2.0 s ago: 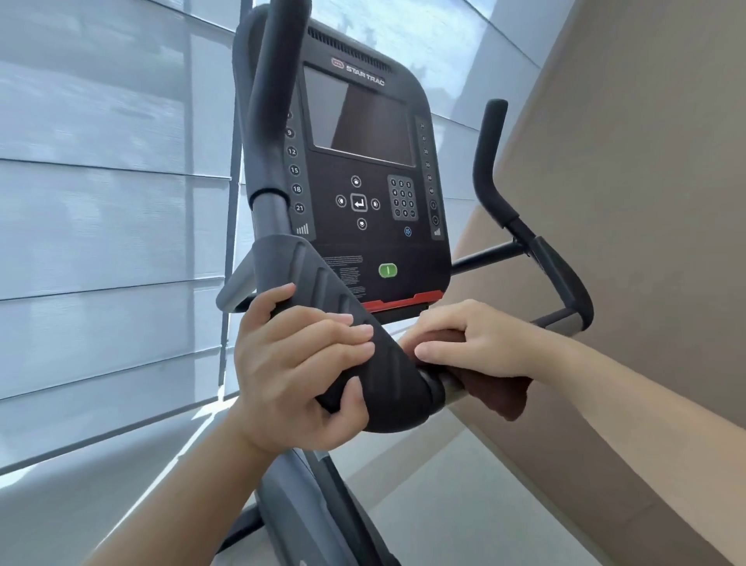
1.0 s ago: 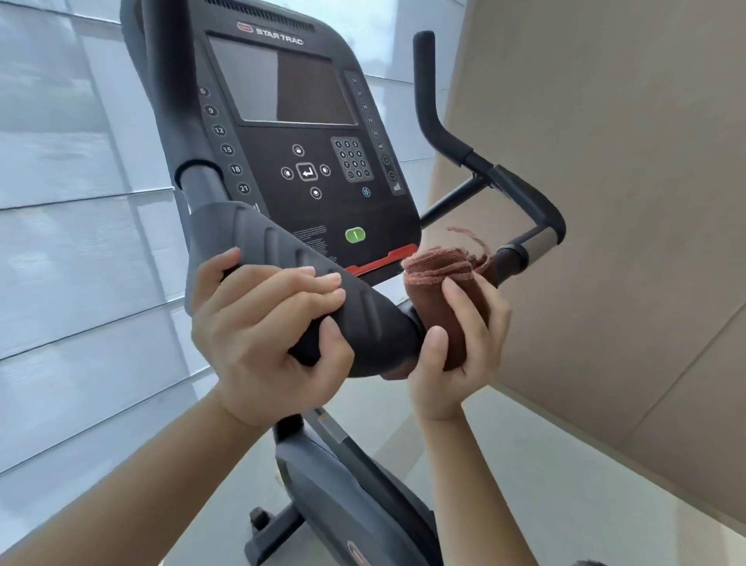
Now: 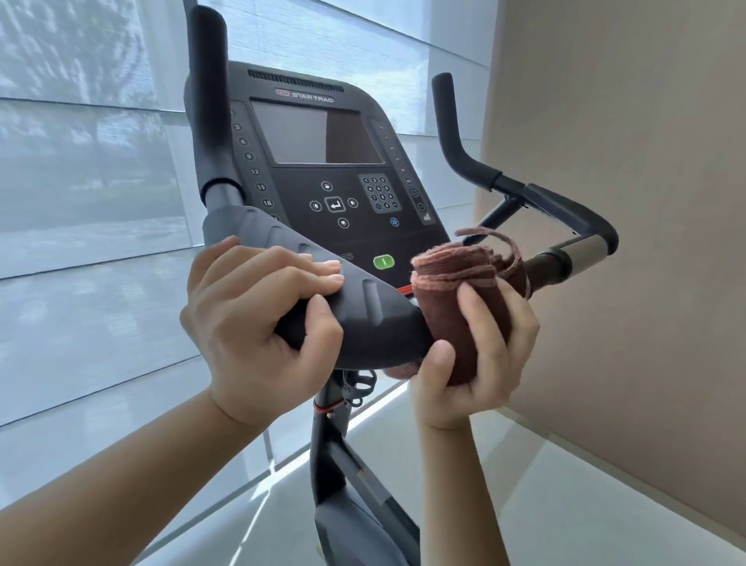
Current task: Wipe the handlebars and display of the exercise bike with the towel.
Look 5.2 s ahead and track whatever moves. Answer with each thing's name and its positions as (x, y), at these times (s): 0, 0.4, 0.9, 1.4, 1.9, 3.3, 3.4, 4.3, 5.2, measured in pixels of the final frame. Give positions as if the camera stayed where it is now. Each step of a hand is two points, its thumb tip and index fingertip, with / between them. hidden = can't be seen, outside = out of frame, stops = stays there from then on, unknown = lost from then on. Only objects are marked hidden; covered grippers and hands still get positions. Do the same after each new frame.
folded brown towel: (463, 306) (457, 302) (473, 286) (535, 270) (558, 268) (587, 245) (595, 243) (616, 238) (603, 244)
left hand: (310, 281)/(335, 284) (308, 282)/(333, 289) (357, 272)/(358, 300) (507, 301)/(488, 290) (505, 304)/(489, 285) (506, 296)/(492, 283) (500, 298)/(492, 283) (544, 259)/(549, 247) (542, 269)/(554, 257)
right hand: (444, 322)/(453, 278) (449, 308)/(447, 267) (466, 275)/(454, 254) (527, 252)/(504, 243) (512, 252)/(484, 256) (587, 234)/(579, 222) (589, 233)/(578, 222) (575, 225)/(563, 231) (591, 250)/(592, 229)

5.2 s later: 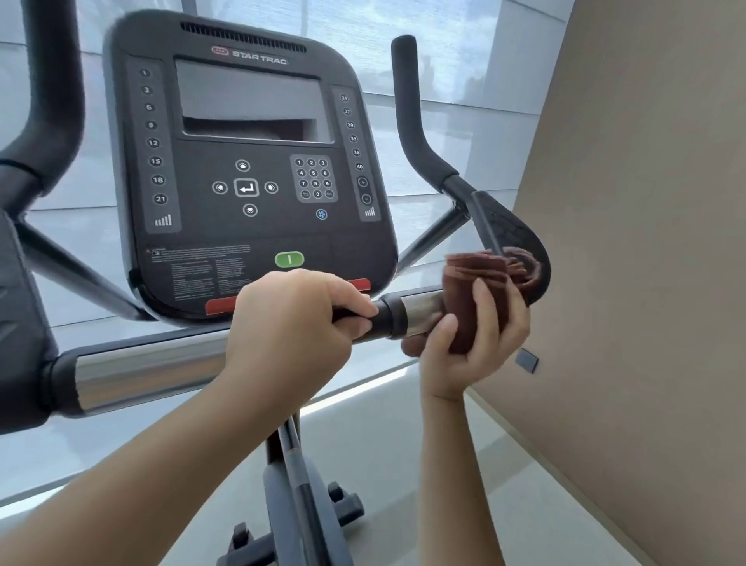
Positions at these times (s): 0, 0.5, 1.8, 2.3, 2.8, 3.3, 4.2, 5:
folded brown towel: (478, 298) (502, 295) (424, 312) (440, 556) hidden hidden hidden outside
left hand: (362, 319)/(377, 308) (363, 323)/(380, 314) (377, 324)/(384, 299) (262, 483)/(283, 411) unknown
right hand: (458, 302)/(473, 274) (473, 295)/(490, 270) (402, 298)/(412, 264) (413, 503)/(425, 415) unknown

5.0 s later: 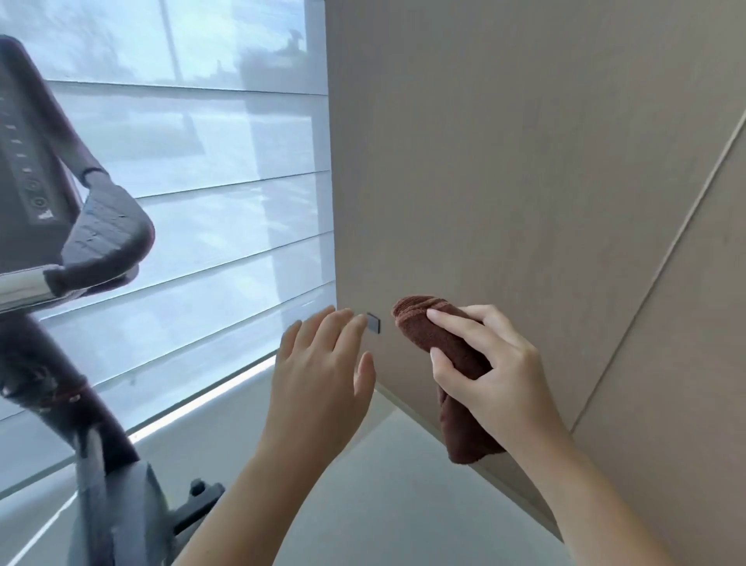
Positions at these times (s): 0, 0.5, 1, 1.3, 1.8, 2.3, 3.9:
folded brown towel: (457, 368) (348, 254) (203, 236) (109, 211) (110, 209) (97, 226) (149, 217)
left hand: (361, 362)/(357, 328) (276, 263)/(265, 240) (122, 260)/(85, 252) (66, 265)/(24, 251) (60, 263)/(40, 272) (63, 267)/(43, 275) (79, 271)/(53, 263)
right hand: (434, 351)/(425, 313) (331, 249)/(320, 222) (184, 232)/(166, 210) (81, 202)/(60, 185) (86, 205)/(65, 190) (72, 225)/(49, 211) (136, 203)/(131, 185)

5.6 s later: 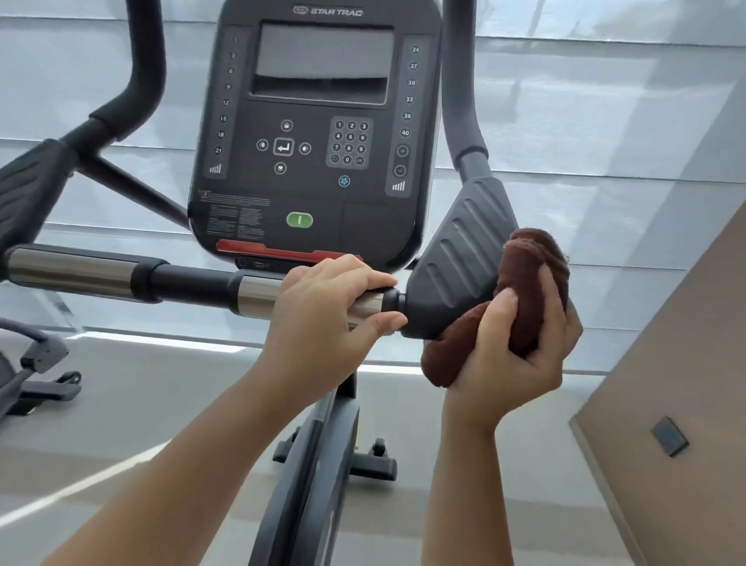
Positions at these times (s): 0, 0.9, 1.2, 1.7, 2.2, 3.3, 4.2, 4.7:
folded brown towel: (513, 306) (515, 235) (523, 255) (559, 236) (501, 150) (491, 120) (504, 52) (503, 116)
left hand: (404, 312)/(396, 281) (429, 312)/(396, 291) (430, 312)/(392, 290) (448, 220)/(436, 199) (488, 200)/(486, 143) (482, 197)/(485, 173) (478, 198)/(487, 180) (466, 207)/(481, 183)
right hand: (504, 290)/(550, 264) (492, 224)/(483, 186) (501, 245)/(491, 204) (531, 223)/(539, 178) (483, 135)/(490, 99) (473, 109)/(468, 75) (493, 43)/outside (472, 116)/(449, 96)

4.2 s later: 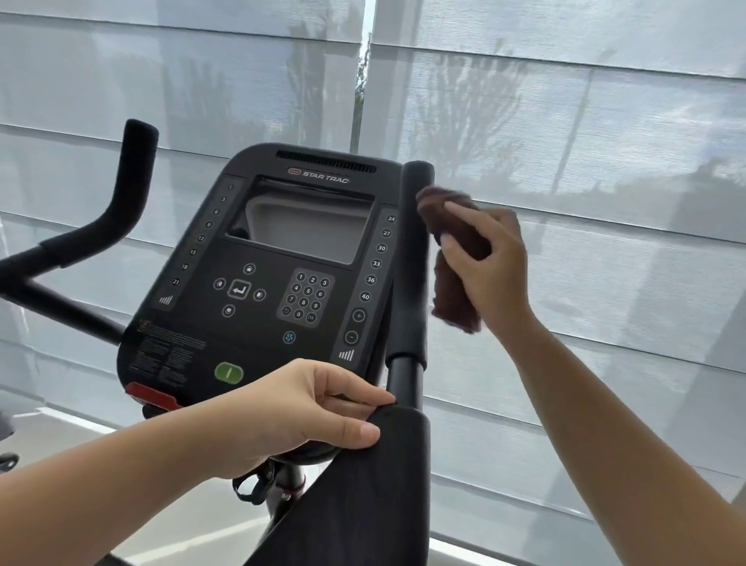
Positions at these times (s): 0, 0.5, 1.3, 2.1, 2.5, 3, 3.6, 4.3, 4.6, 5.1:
folded brown towel: (455, 251) (440, 326) (409, 247) (413, 292) (419, 241) (412, 341) (430, 278) (442, 374) (448, 473) outside
left hand: (372, 450)/(399, 414) (363, 452)/(395, 413) (366, 455)/(390, 404) (363, 455)/(390, 401) (361, 457)/(381, 399) (351, 464)/(386, 403) (346, 463)/(386, 403) (342, 459)/(385, 405) (348, 469)/(387, 408) outside/(318, 523)
right hand: (442, 241)/(444, 204) (408, 315)/(378, 293) (409, 252)/(381, 234) (395, 293)/(360, 283) (400, 250)/(380, 237) (384, 345)/(345, 343) (422, 263)/(431, 226) (431, 355)/(430, 319) (423, 448)/(403, 395) (378, 559)/(375, 480)

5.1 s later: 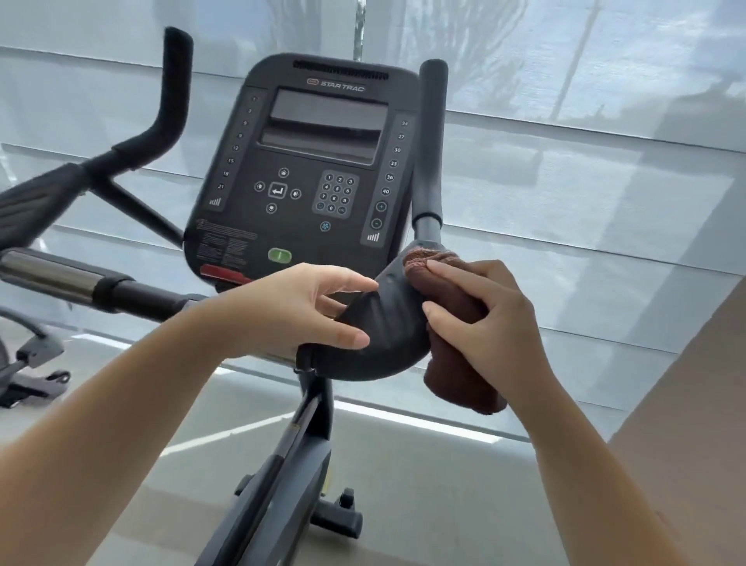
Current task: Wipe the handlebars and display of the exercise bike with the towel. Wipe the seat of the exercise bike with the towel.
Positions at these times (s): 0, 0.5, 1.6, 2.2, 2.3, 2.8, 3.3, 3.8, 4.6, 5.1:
folded brown towel: (455, 323) (434, 456) outside outside outside outside outside outside outside outside
left hand: (369, 340)/(389, 286) (316, 461)/(319, 382) outside outside outside outside outside outside outside outside
right hand: (425, 303)/(423, 258) (401, 438)/(396, 369) outside outside outside outside outside outside outside outside

